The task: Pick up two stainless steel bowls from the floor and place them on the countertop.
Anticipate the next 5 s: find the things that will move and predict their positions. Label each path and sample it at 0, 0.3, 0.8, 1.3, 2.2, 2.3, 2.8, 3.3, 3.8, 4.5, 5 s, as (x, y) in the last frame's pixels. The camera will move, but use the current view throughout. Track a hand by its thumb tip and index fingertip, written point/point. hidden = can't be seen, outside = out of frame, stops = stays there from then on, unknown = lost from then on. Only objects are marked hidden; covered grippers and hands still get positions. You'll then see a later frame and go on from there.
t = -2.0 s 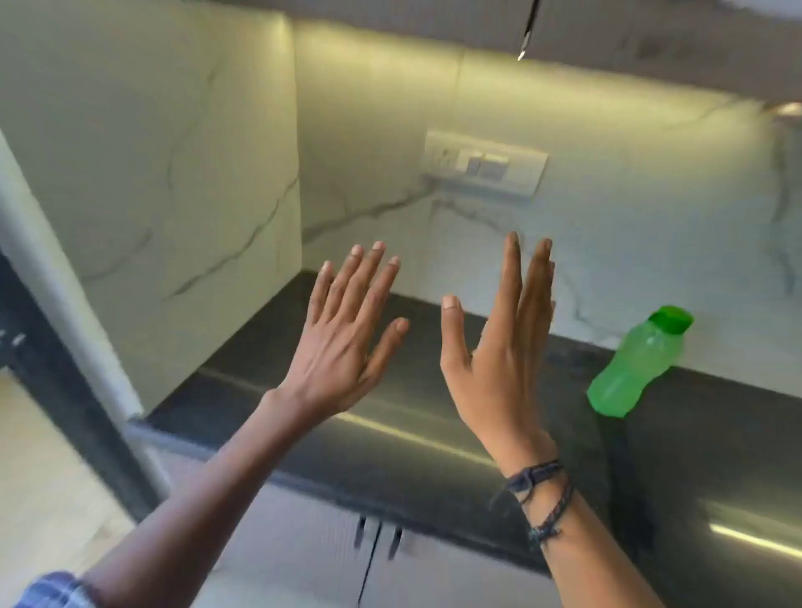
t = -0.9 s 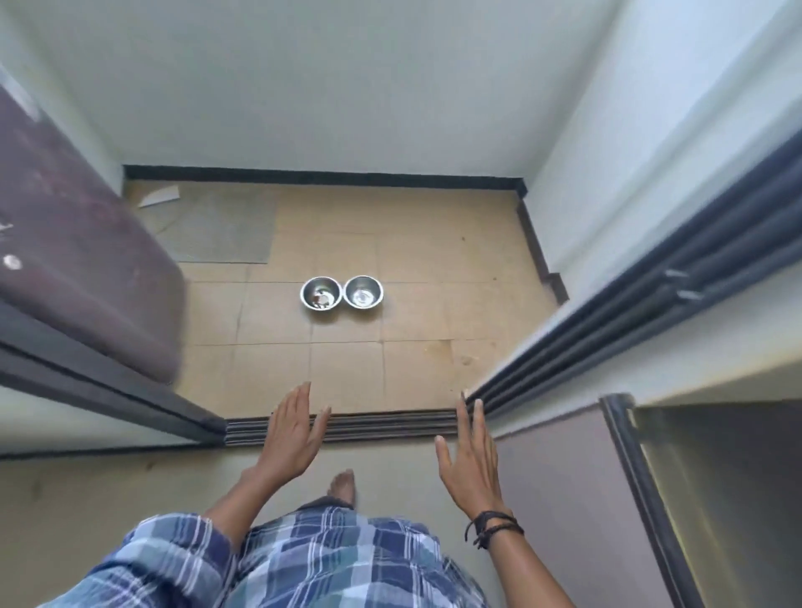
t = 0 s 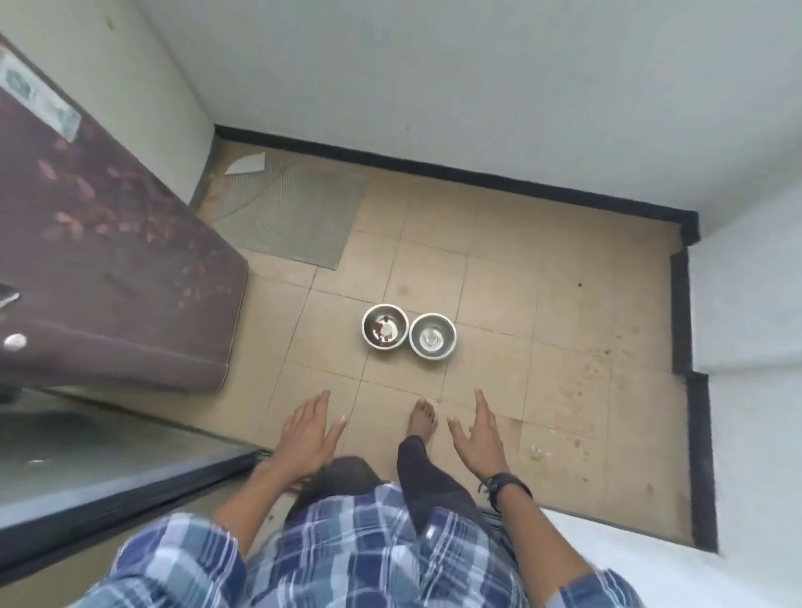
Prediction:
steel bowl with kibble: (385, 326) (385, 326) (385, 324) (388, 320) (443, 355) (454, 391) outside outside hidden hidden hidden
steel bowl with water: (432, 336) (432, 336) (432, 333) (437, 337) (501, 475) (503, 536) outside hidden hidden hidden hidden
left hand: (341, 412)/(323, 386) (371, 335)/(356, 318) (373, 339)/(366, 348) (376, 337)/(374, 336) (395, 360)/(406, 349) (405, 389)/(418, 378) outside outside outside unknown
right hand: (451, 419)/(475, 389) (454, 349)/(468, 337) (436, 348)/(453, 343) (441, 362)/(454, 350) (476, 530)/(529, 531) (470, 587)/(527, 592) outside outside unknown

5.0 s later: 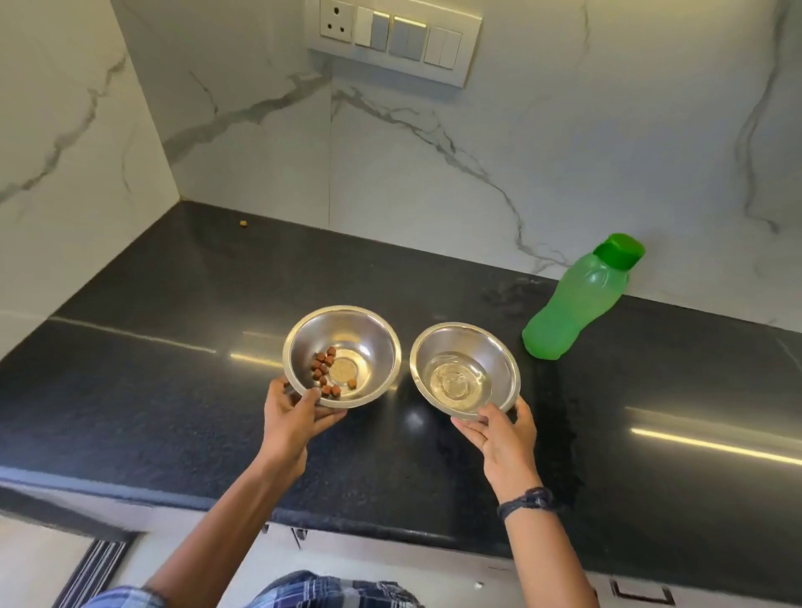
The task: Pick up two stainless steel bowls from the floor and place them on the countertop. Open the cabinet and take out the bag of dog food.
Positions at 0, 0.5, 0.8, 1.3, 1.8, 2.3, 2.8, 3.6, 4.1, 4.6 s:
steel bowl with kibble: (342, 356) (344, 341) stops
steel bowl with water: (464, 370) (455, 357) (442, 349) stops
left hand: (318, 388)/(307, 372) (322, 370)/(309, 352) (314, 359)/(284, 350) (344, 138)/(317, 131) outside outside unknown
right hand: (475, 409)/(503, 388) (462, 396)/(494, 381) (469, 394)/(514, 388) (497, 178)/(589, 105) outside unknown

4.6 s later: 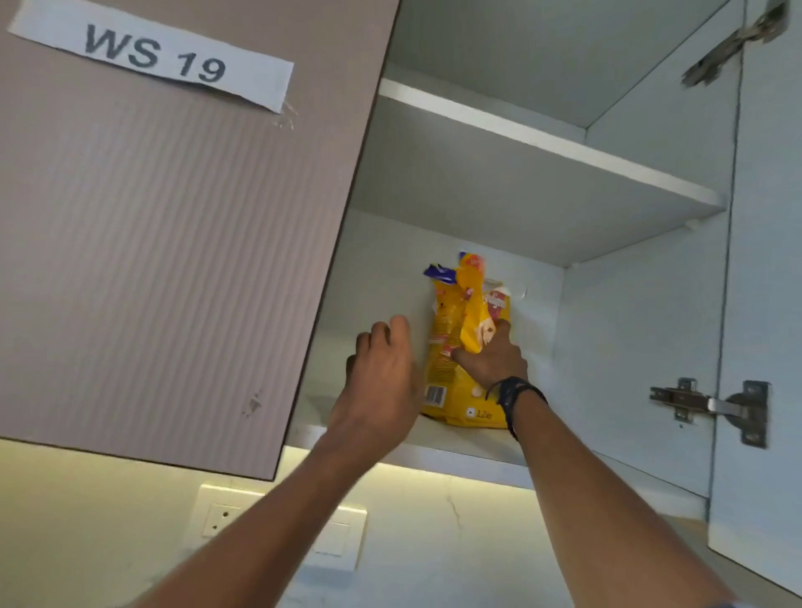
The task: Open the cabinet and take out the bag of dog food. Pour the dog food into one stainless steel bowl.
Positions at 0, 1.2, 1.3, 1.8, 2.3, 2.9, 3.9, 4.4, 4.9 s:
yellow dog food bag: (466, 349) outside outside hidden hidden hidden hidden hidden hidden
left hand: (407, 356)/(406, 329) outside unknown
right hand: (448, 348)/(498, 323) outside unknown

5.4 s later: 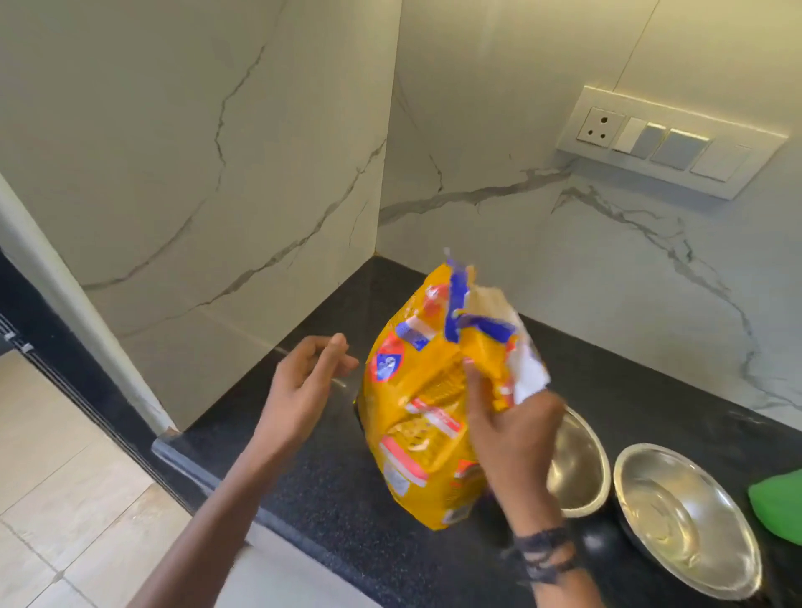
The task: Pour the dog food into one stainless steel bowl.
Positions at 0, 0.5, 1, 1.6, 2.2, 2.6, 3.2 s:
yellow dog food bag: (439, 395) (661, 468) (691, 547) (719, 560) (696, 539) (707, 560) (709, 541)
left hand: (347, 331)/(352, 348) (572, 406)/(593, 419) (583, 495)/(638, 504) (624, 509)/(696, 536) (608, 512)/(678, 537) (624, 502)/(701, 530) (608, 512)/(682, 538)
right hand: (467, 357)/(487, 398) (647, 367)/(657, 352) (600, 456)/(601, 435) (589, 475)/(594, 462) (629, 445)/(629, 439) (593, 470)/(595, 456) (612, 459)/(610, 437)

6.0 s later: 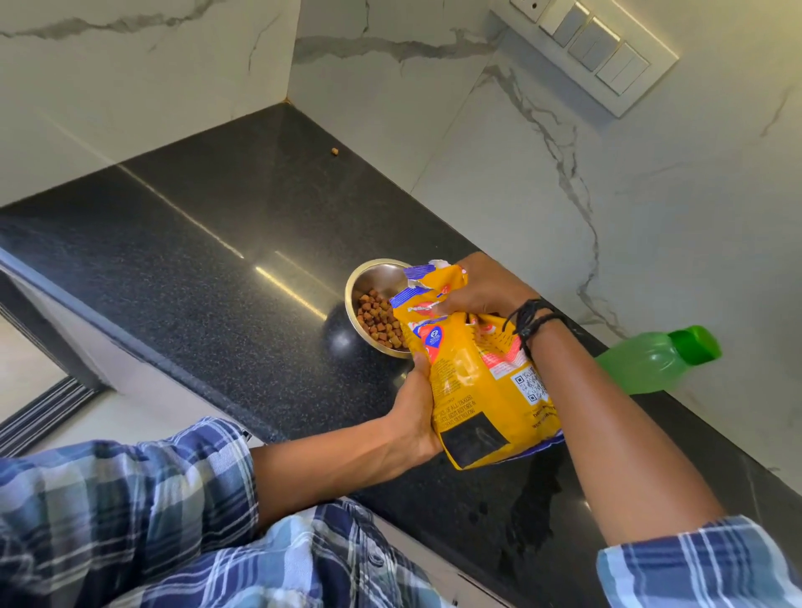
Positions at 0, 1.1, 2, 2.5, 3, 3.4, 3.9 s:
yellow dog food bag: (474, 374) (477, 359) (488, 359) (492, 361) (503, 351) (496, 354) (509, 347)
left hand: (427, 348)/(474, 364) (450, 336)/(480, 351) (447, 329)/(481, 340) (464, 318)/(499, 340) (451, 336)/(495, 343) (468, 318)/(510, 334) (464, 319)/(509, 332)
right hand: (432, 310)/(445, 301) (419, 294)/(429, 286) (421, 308)/(427, 291) (414, 305)/(427, 301) (437, 296)/(440, 283) (421, 300)/(429, 298) (438, 291)/(444, 281)

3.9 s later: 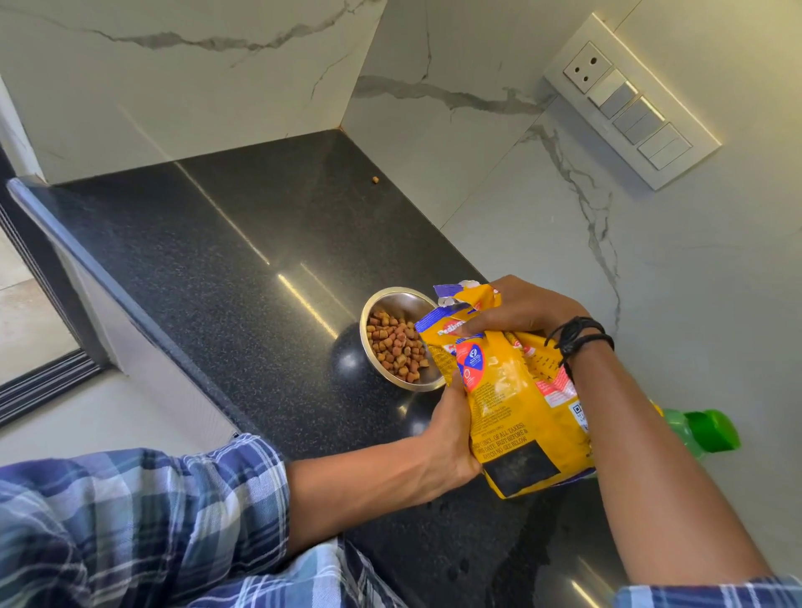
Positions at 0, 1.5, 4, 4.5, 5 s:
yellow dog food bag: (516, 396) (504, 394) (510, 386) (521, 412) (521, 416)
left hand: (475, 360)/(519, 381) (495, 346)/(492, 365) (494, 350)/(528, 375) unknown
right hand: (454, 327)/(461, 319) (436, 324)/(445, 319) (453, 321)/(464, 315) (462, 343)/(471, 337) (449, 340)/(463, 339)

